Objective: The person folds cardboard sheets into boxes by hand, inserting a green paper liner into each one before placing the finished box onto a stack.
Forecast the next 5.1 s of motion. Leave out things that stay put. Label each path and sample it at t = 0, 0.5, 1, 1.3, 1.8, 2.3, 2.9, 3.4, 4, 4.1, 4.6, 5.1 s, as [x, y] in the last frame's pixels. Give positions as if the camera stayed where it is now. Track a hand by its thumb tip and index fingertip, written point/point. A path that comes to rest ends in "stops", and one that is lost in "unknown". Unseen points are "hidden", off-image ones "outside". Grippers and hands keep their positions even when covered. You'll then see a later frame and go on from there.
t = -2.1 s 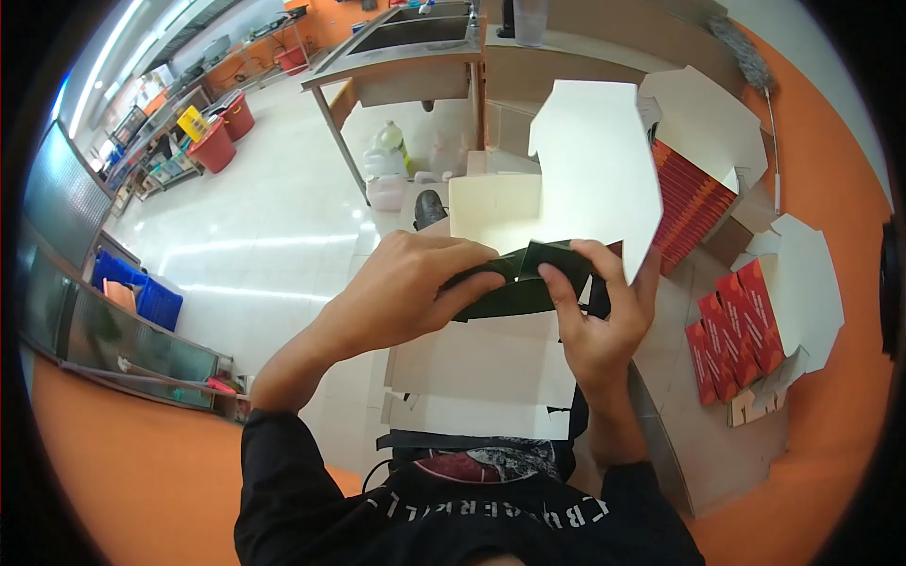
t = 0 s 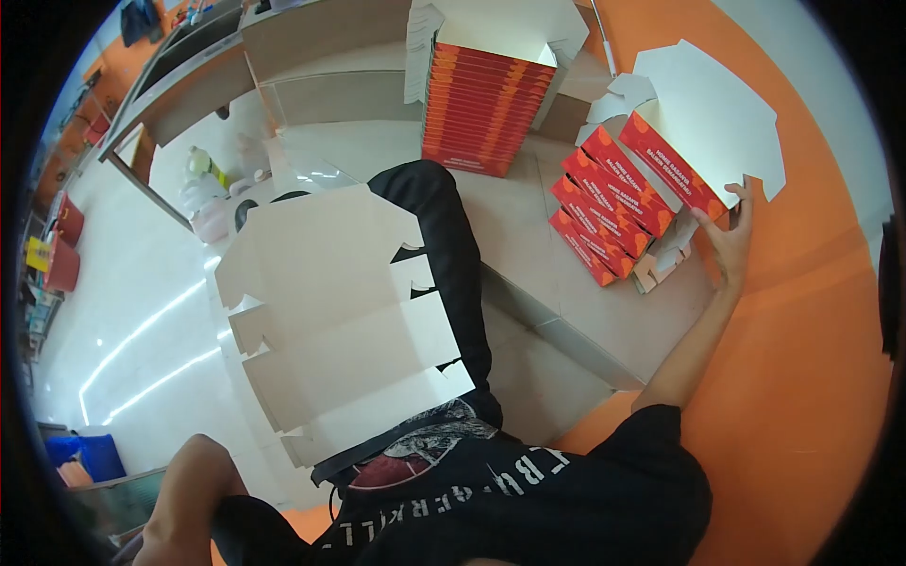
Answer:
red and green cardboard box: [340, 323] [340, 323] [340, 323] [340, 323] [342, 310] [328, 275] [356, 299] [359, 291] [289, 239] [258, 253] [189, 253] [238, 236]

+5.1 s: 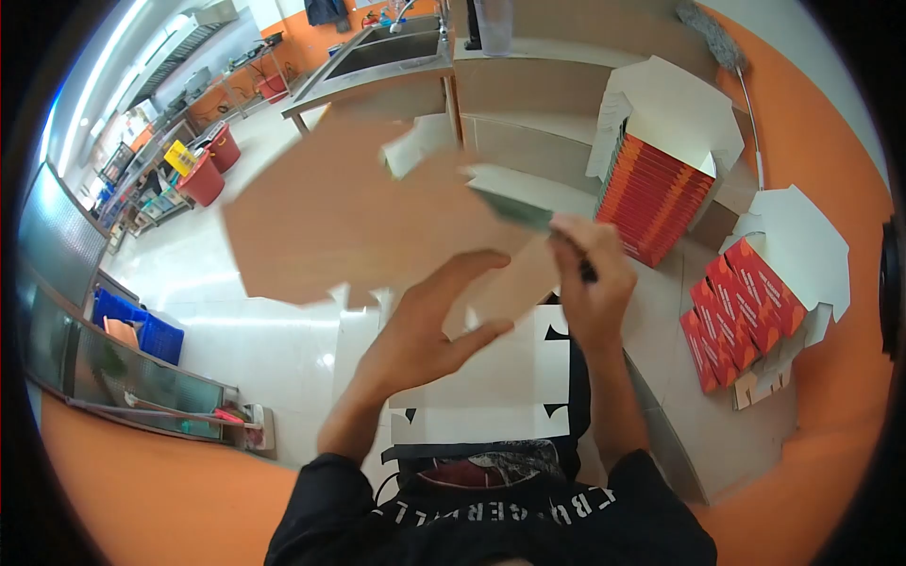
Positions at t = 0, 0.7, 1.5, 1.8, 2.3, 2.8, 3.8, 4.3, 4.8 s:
red and green cardboard box: [432, 233] [452, 238] [481, 253] [477, 210] [466, 208] [469, 201] [490, 215] [491, 218] [506, 212]
left hand: [496, 322]/[501, 268] [440, 292]/[455, 279] [468, 264]/[485, 249] [440, 189]/[438, 166] [438, 185]/[452, 155] [485, 264]/[490, 221] [444, 263]/[448, 239] [479, 267]/[481, 246] [501, 292]/[497, 233]
right hand: [549, 244]/[558, 225] [558, 267]/[553, 241] [513, 295]/[507, 257] [466, 321]/[487, 282] [488, 283]/[500, 234] [529, 249]/[555, 219] [525, 234]/[541, 193] [511, 253]/[529, 218] [502, 319]/[544, 208]

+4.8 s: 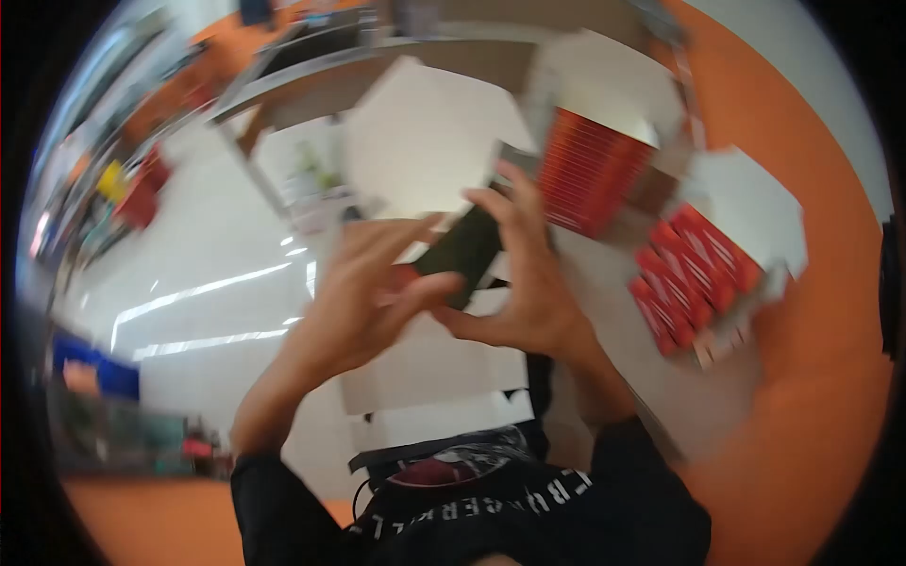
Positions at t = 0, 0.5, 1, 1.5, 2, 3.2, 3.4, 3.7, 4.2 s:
red and green cardboard box: [439, 198] [499, 234] [690, 171] [740, 212] [742, 222] stops
red and green cardboard box: [432, 375] [432, 375] [432, 375] [432, 375] [425, 337] [441, 310] [433, 301] [393, 256] [312, 104]
left hand: [440, 283]/[430, 221] [414, 306]/[400, 232] [429, 276]/[430, 208] [340, 313]/[338, 293] [312, 360]/[302, 344] [457, 337]/[443, 314] [438, 324]/[419, 299] [378, 248]/[368, 230] [375, 116]/[364, 103]
right hand: [445, 311]/[478, 188] [577, 312]/[592, 210] [728, 247]/[759, 227] [756, 250]/[769, 255] [672, 280]/[681, 272] [471, 364]/[466, 337] [463, 352]/[458, 322] [480, 304]/[468, 271] [432, 177]/[421, 140]

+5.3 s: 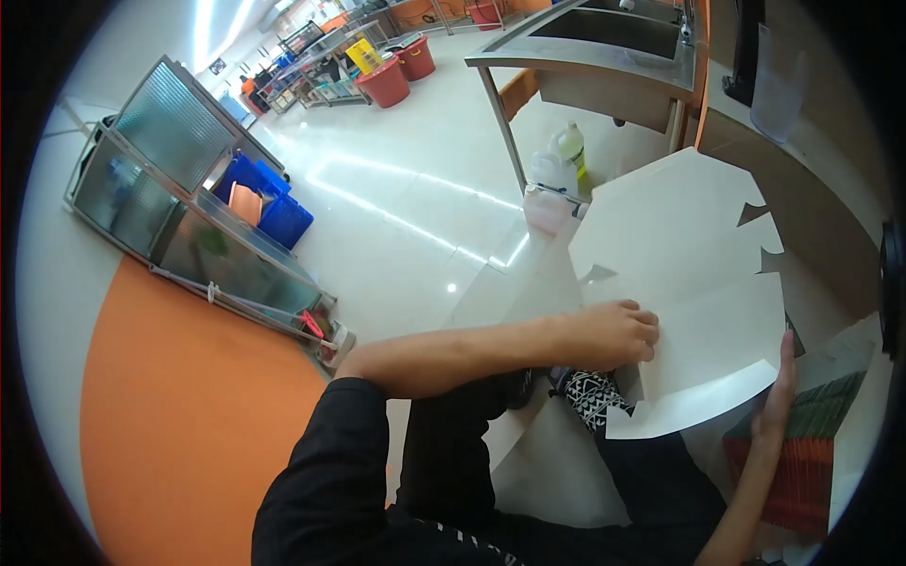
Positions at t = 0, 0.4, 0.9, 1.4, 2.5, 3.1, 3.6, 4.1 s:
red and green cardboard box: [677, 304] [672, 342] [651, 365] [668, 345] [695, 310] [693, 315] [695, 399] [693, 352]
left hand: [622, 362]/[648, 354] [649, 352]/[664, 344] [669, 351]/[672, 348] [675, 356]/[679, 351] [704, 306]/[714, 291] [711, 347]/[725, 330] [658, 297]/[693, 296] [615, 347]/[626, 345]
right hand: [792, 336]/[771, 324] [712, 364]/[737, 321] [721, 362]/[737, 326] [714, 373]/[736, 349] [678, 383]/[706, 361] [700, 383]/[723, 364] [787, 368]/[791, 341] [777, 343]/[763, 335]

